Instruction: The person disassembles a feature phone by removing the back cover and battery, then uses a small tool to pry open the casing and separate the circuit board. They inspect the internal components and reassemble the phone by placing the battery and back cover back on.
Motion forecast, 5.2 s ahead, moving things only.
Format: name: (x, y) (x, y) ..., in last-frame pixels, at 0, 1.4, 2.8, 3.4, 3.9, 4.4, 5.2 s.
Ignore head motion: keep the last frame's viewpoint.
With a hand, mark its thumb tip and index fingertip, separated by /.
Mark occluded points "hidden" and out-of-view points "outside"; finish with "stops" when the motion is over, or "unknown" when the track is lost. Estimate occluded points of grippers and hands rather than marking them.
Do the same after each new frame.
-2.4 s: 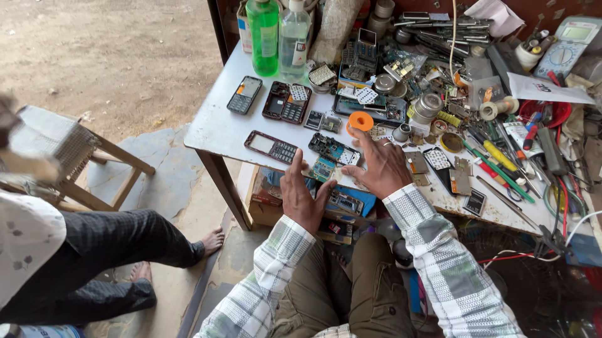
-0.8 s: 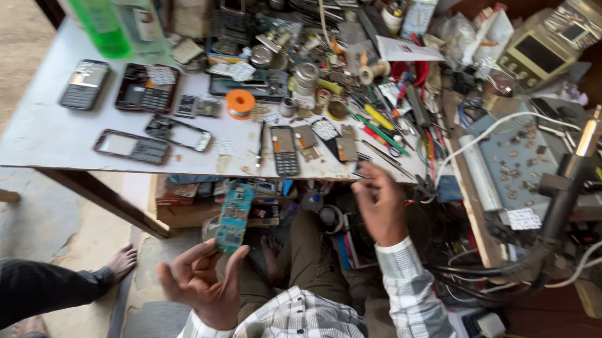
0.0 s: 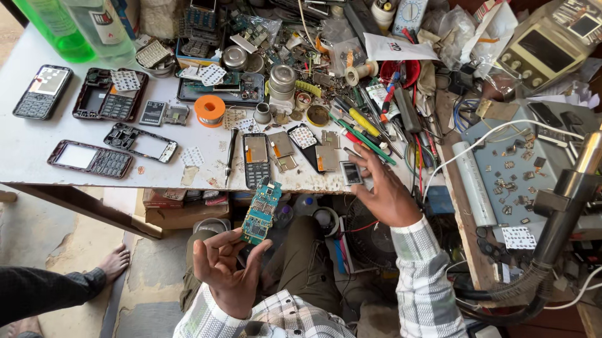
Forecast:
teal phone circuit board: (262, 212) (193, 163) stops
small silver metal shield plate: (329, 139) (339, 132) (292, 208) (279, 211) (181, 135) (179, 127) (175, 113)
left hand: (262, 247)/(199, 242) (217, 191)/(153, 172) (271, 205)/(288, 191) (275, 214)/(278, 196) (187, 146)/(183, 133) (187, 107)/(179, 90) (232, 239)/(230, 214)
right hand: (354, 189)/(362, 141) (345, 132)/(343, 118) (318, 181)/(316, 173) (294, 226)/(292, 207) (322, 223)/(320, 203) (328, 223)/(326, 205) (329, 167)/(334, 125)

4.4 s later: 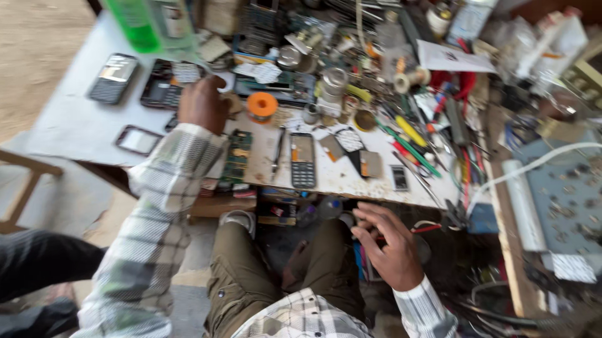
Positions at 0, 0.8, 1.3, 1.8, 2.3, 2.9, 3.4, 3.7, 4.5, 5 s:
small silver metal shield plate: (227, 120) (228, 107) stops
grey phone LCD with orange tape: (370, 164) (370, 164) (372, 166) (336, 146) (348, 142) (343, 143) (335, 116) (313, 111) (263, 105) (263, 105)
grey phone LCD with orange tape: (331, 147) (331, 147) (331, 147) (331, 147) (339, 144) (342, 145) (334, 118) (312, 113) (261, 107) (261, 107)
left hand: (231, 101)/(224, 84) (268, 233)/(269, 208) (281, 247)/(283, 226) (293, 250)/(294, 233) (287, 251)/(290, 233) (288, 255)/(289, 235) (292, 255)/(291, 240) (294, 254)/(294, 238) (287, 256)/(287, 239) (282, 259)/(282, 242)
right hand: (359, 228)/(359, 210) (365, 172)/(373, 130) (370, 184)/(374, 137) (342, 166)/(330, 119) (353, 163)/(341, 112) (349, 160)/(341, 114) (339, 130)/(351, 82) (321, 126)/(328, 75) (319, 101)/(321, 91) (285, 144)/(280, 146)

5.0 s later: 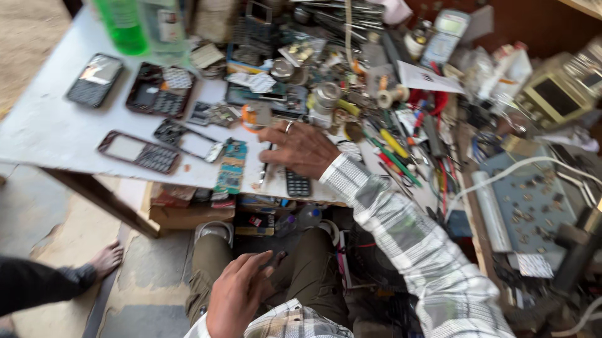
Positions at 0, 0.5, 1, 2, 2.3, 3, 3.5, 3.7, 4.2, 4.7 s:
black metal tweezers: (265, 164) (417, 175) (384, 161) (392, 167) (392, 167) (392, 167) (392, 167) (392, 167) (392, 167) hidden
left hand: (269, 270)/(268, 253) (264, 271)/(269, 250) (271, 273)/(273, 254) (292, 264)/(290, 249) (293, 264)/(291, 248) (276, 278)/(279, 257) (273, 272)/(274, 253) stops
right hand: (273, 153)/(267, 155) (404, 170)/(409, 163) (370, 164)/(376, 161) (423, 166)/(428, 164) (414, 156)/(414, 152) (399, 174)/(399, 171) (397, 164)/(398, 157) (383, 171)/(380, 146) (372, 171)/(377, 151) (347, 164)/(352, 135)

